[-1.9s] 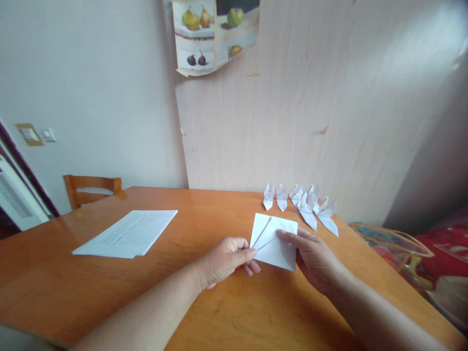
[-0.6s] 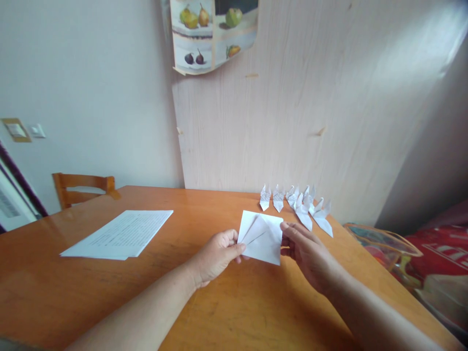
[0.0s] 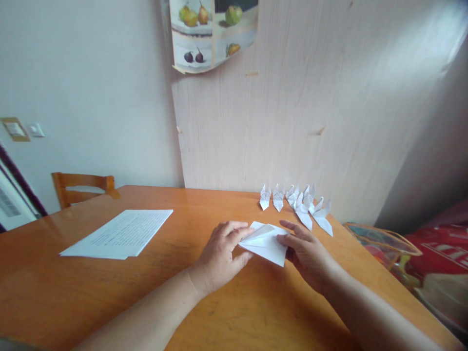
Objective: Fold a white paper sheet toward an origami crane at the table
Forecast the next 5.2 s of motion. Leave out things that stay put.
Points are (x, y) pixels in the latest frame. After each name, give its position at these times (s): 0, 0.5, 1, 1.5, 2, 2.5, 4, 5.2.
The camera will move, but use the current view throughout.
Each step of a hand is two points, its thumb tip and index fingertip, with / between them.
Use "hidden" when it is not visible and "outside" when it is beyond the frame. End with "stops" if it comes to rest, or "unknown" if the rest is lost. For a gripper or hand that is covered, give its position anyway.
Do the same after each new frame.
partly folded white paper: (265, 242) (255, 237) (260, 269) (256, 271) (255, 275) (256, 272) (255, 264) (255, 260)
left hand: (250, 254)/(257, 232) (242, 234)/(242, 229) (241, 264)/(243, 247) (237, 257)/(245, 258) (232, 268)/(248, 274) (234, 271)/(249, 274) (233, 278)/(247, 275) (235, 282)/(246, 280)
right hand: (278, 234)/(279, 222) (285, 224)/(281, 229) (271, 250)/(269, 242) (274, 253)/(266, 253) (271, 277)/(263, 276) (281, 299)/(268, 285) (269, 265)/(277, 278) (266, 257)/(274, 266)

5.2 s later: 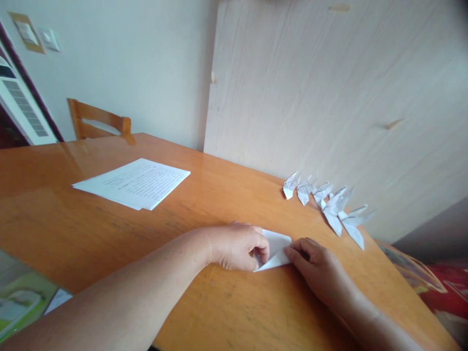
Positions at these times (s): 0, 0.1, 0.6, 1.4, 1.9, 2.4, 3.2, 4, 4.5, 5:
left hand: (253, 266)/(264, 267) (253, 265)/(264, 268) (254, 266)/(272, 261) (254, 263)/(278, 268) stops
right hand: (288, 249)/(293, 261) (287, 249)/(292, 260) (285, 249)/(292, 259) (286, 249)/(294, 260) (287, 251)/(293, 256) (291, 253)/(288, 258) (288, 266)/(288, 277) (275, 266)/(285, 272) stops

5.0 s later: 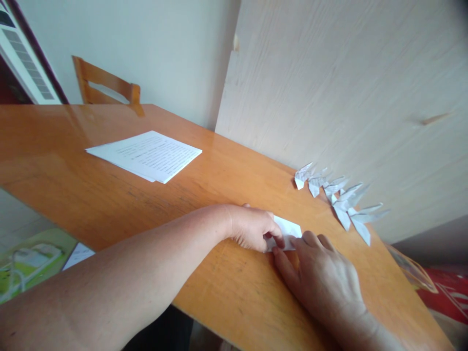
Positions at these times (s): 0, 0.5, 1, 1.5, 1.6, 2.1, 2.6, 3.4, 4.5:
left hand: (269, 249)/(285, 251) (265, 248)/(285, 251) (263, 250)/(285, 251) (259, 249)/(284, 253) (260, 249)/(284, 253) (267, 248)/(284, 251) (282, 248)/(283, 248) (282, 250)/(292, 245) (275, 248)/(291, 244)
right hand: (282, 249)/(292, 253) (277, 249)/(291, 255) (276, 249)/(290, 253) (276, 250)/(289, 253) (276, 250)/(289, 252) (271, 253)/(289, 253) (291, 255)/(289, 251) (291, 246)/(295, 245) (303, 248)/(302, 242)

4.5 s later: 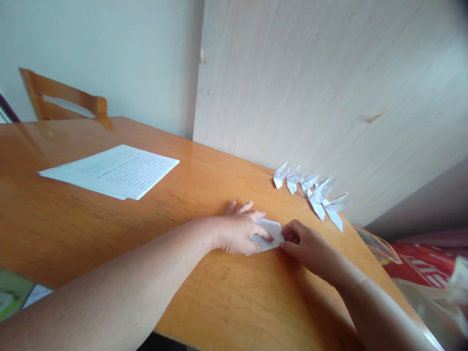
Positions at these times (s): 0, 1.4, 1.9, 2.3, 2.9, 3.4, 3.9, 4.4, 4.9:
left hand: (258, 250)/(274, 243) (257, 251)/(275, 237) (256, 247)/(275, 246) (258, 247)/(276, 249) (256, 245)/(266, 253) (241, 251)/(258, 258) (230, 255)/(248, 262) (234, 254)/(243, 261) (262, 247)/(267, 249)
right hand: (285, 245)/(284, 239) (279, 234)/(285, 238) stops

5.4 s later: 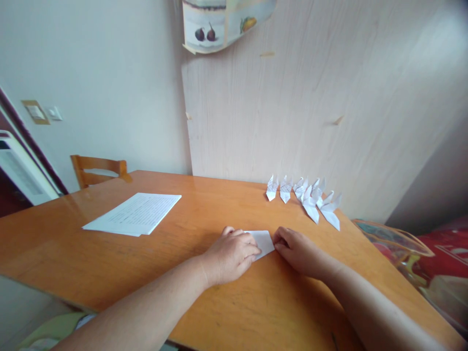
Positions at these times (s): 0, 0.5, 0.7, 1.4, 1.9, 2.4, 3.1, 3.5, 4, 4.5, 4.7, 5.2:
partly folded white paper: (262, 243) (260, 243) (260, 242) (260, 243) (254, 250) (257, 255) (258, 254) (252, 255) (252, 247) (247, 243) stops
left hand: (254, 259)/(261, 258) (256, 259)/(262, 259) (256, 259)/(260, 260) (244, 249)/(253, 254) (248, 252)/(256, 249) (248, 251)/(254, 246) (239, 254)/(255, 252) (254, 284)/(257, 249) (241, 257)/(242, 258) (249, 260)/(241, 254) (246, 254)/(240, 252) (242, 243)/(238, 250)
right hand: (280, 245)/(277, 248) (276, 249)/(268, 254) (273, 248)/(265, 251) (275, 242)/(267, 238) (265, 259)/(258, 259) (281, 242)/(272, 236) (281, 252)/(264, 237) (267, 259)/(258, 248) (271, 261)/(261, 254) (267, 253)/(261, 257) (267, 253)/(261, 257) (279, 251)/(269, 253)

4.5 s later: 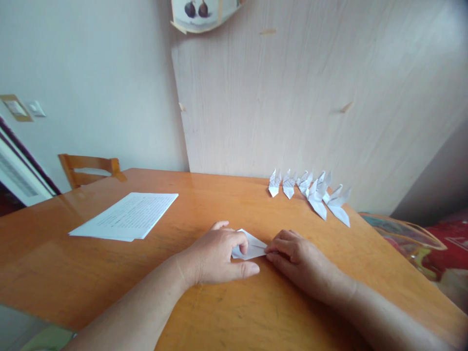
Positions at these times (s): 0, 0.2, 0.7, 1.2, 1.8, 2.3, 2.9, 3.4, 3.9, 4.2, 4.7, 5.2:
left hand: (254, 265)/(245, 258) (250, 258)/(244, 255) (245, 245)/(241, 253) (243, 245)/(240, 248) (244, 245)/(241, 248) (242, 245)/(240, 249) (244, 246)/(241, 249) (244, 246)/(241, 248) (242, 247)/(241, 246) (242, 250)/(240, 243) (242, 249)/(243, 244) (242, 246)/(247, 248)
right hand: (273, 255)/(267, 259) (273, 255)/(267, 260) (285, 252)/(275, 255) (284, 250)/(276, 256) (281, 254)/(280, 258) (280, 251)/(282, 260) (279, 246)/(281, 253) (278, 250)/(280, 254) stops

